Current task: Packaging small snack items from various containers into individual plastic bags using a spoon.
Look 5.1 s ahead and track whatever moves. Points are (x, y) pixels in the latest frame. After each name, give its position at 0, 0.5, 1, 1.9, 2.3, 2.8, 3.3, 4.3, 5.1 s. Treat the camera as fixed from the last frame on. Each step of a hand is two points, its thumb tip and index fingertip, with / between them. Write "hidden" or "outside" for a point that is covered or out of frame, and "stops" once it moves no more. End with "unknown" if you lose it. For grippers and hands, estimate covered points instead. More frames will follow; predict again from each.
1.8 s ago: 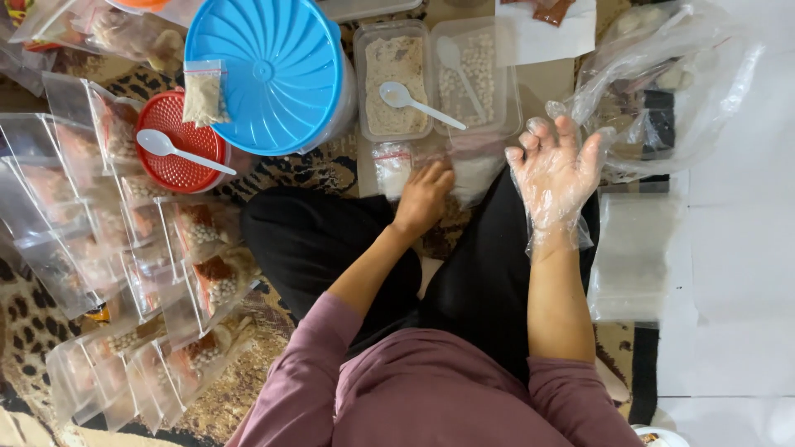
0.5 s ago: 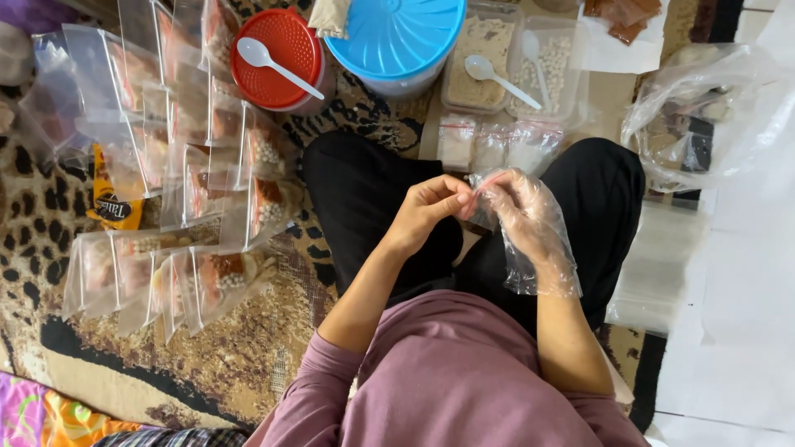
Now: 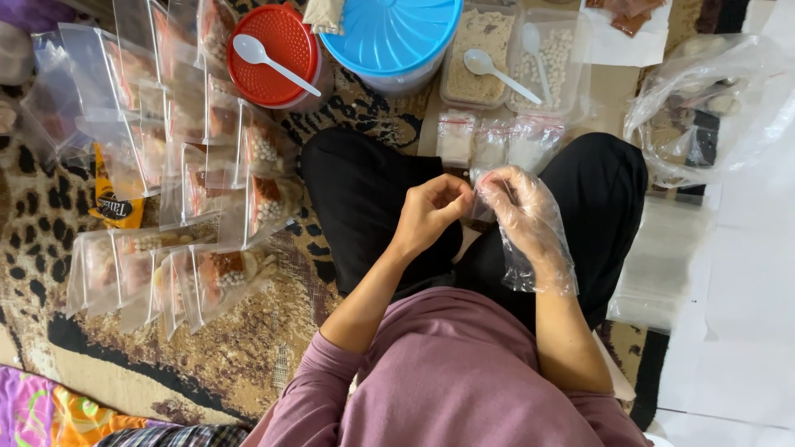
small clear zip bag with red seal: (479, 199) (457, 171) (475, 187) (478, 201) (478, 202) (483, 188) (468, 140) (451, 105) (453, 107)
left hand: (473, 199)/(475, 195) (468, 195)/(471, 196) (473, 208)/(463, 209) (495, 231)/(504, 172) (497, 228)/(502, 178) (503, 213)/(501, 166) (487, 166)/(482, 123) (444, 96)/(464, 93) (448, 99)/(466, 95)
right hand: (476, 183)/(480, 182) (472, 189)/(481, 195) (485, 182)/(502, 189) (472, 205)/(473, 198) (479, 204)/(473, 200) (480, 197)/(477, 179) (486, 153)/(477, 139) outside outside

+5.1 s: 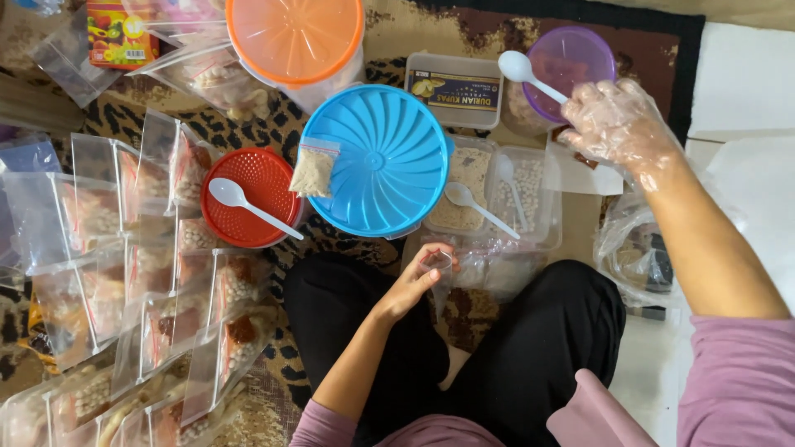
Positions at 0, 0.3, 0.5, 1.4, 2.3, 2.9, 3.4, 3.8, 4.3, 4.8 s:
white plastic spoon: (532, 77) (543, 74) (543, 74) (543, 74) (536, 72) (535, 69) (685, 56) (587, 218) (573, 185) (630, 118)
round purple lid: (569, 72) (569, 72) (569, 72) (569, 72) (566, 74) (567, 71) (670, 57) (576, 213) (543, 224) (543, 224)
clear rectangular container lid: (524, 199) (524, 199) (524, 199) (479, 187) (473, 183) stops
right hand: (566, 138)/(577, 111) (553, 199)/(575, 181) (563, 228)/(571, 209) (508, 193)/(520, 162) (582, 95)/(568, 91) (576, 102)/(563, 87) (678, 76)/(698, 83) (593, 220)/(612, 209) (593, 207)/(587, 203) (674, 121)/(683, 136)

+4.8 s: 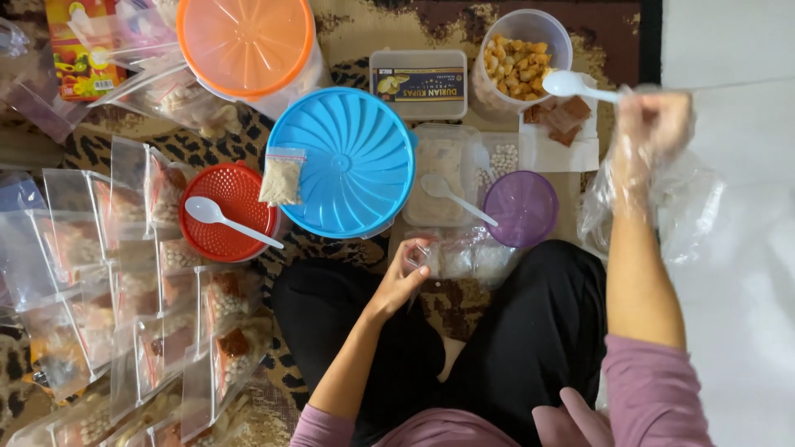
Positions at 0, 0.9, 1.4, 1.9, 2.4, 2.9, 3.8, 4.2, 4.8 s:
small clear zip bag with red seal: (420, 260) (426, 256) (427, 258) (427, 258) (427, 259) (428, 261) (481, 152) (496, 149) (504, 196)
white plastic spoon: (586, 91) (562, 49) (557, 58) (553, 66) (540, 86) (536, 89) (566, 93) (548, 134) (556, 188)
left hand: (428, 268)/(428, 248) (439, 273)/(435, 243) (441, 274)/(437, 243) (441, 274)/(437, 243) (445, 279)/(426, 243) (449, 284)/(425, 245) (504, 176)/(469, 129) (514, 173)/(478, 126) (531, 241)/(487, 154)
right hand: (626, 89)/(640, 103) (598, 29)/(596, 67) (558, 16)/(568, 44) (582, 49)/(558, 60) (564, 72)/(546, 79) (576, 87)/(552, 83) (637, 82)/(596, 83) (594, 105)/(559, 115) (555, 168)/(539, 179)

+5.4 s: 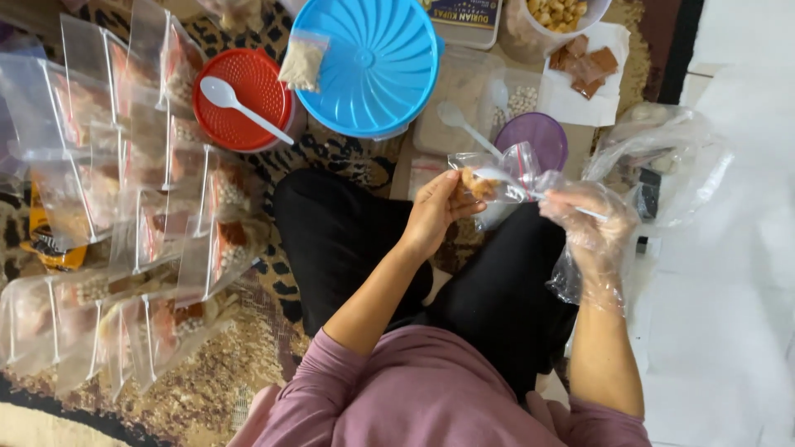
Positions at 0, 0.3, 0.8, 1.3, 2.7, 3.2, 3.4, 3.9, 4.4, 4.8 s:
small clear zip bag with red seal: (494, 175) (496, 203) (487, 208) (488, 213) (486, 199) (456, 158) (452, 149) (455, 159) (448, 151) (445, 151)
white plastic spoon: (538, 194) (550, 213) (535, 225) (548, 233) (540, 210) outside outside outside outside outside
left hand: (453, 174)/(472, 176) (454, 190)/(480, 183) (467, 210)/(469, 188) (466, 210)/(471, 191) (462, 190)/(481, 187) (449, 165)/(452, 164) (445, 157)/(453, 159) (445, 164)/(447, 163) (442, 157)/(447, 158) (438, 157)/(443, 159)
right hand: (542, 202)/(548, 195) (586, 217)/(579, 220) (563, 237)/(553, 236) (584, 241)/(575, 239) (565, 202)/(543, 201) outside outside outside outside outside

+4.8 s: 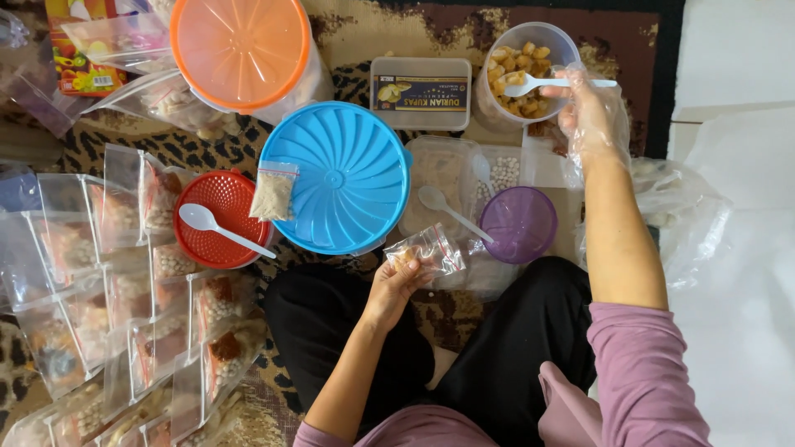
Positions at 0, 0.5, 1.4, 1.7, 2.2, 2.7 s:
small clear zip bag with red seal: (425, 253) (427, 253) (438, 256) (452, 287) (463, 303) (454, 305)
white plastic spoon: (554, 82) (547, 96) (544, 244) (501, 312) (527, 340) (594, 293)
left hand: (417, 262)/(423, 259) (421, 260)/(427, 257) (434, 271)/(440, 254) (444, 299)/(452, 282) (449, 314)/(455, 306) (446, 320)/(453, 290)
right hand: (572, 68)/(553, 74) (564, 81)/(545, 90) (574, 237)/(555, 231) (523, 313)/(510, 303) (554, 336)/(536, 328) (651, 281)/(616, 297)

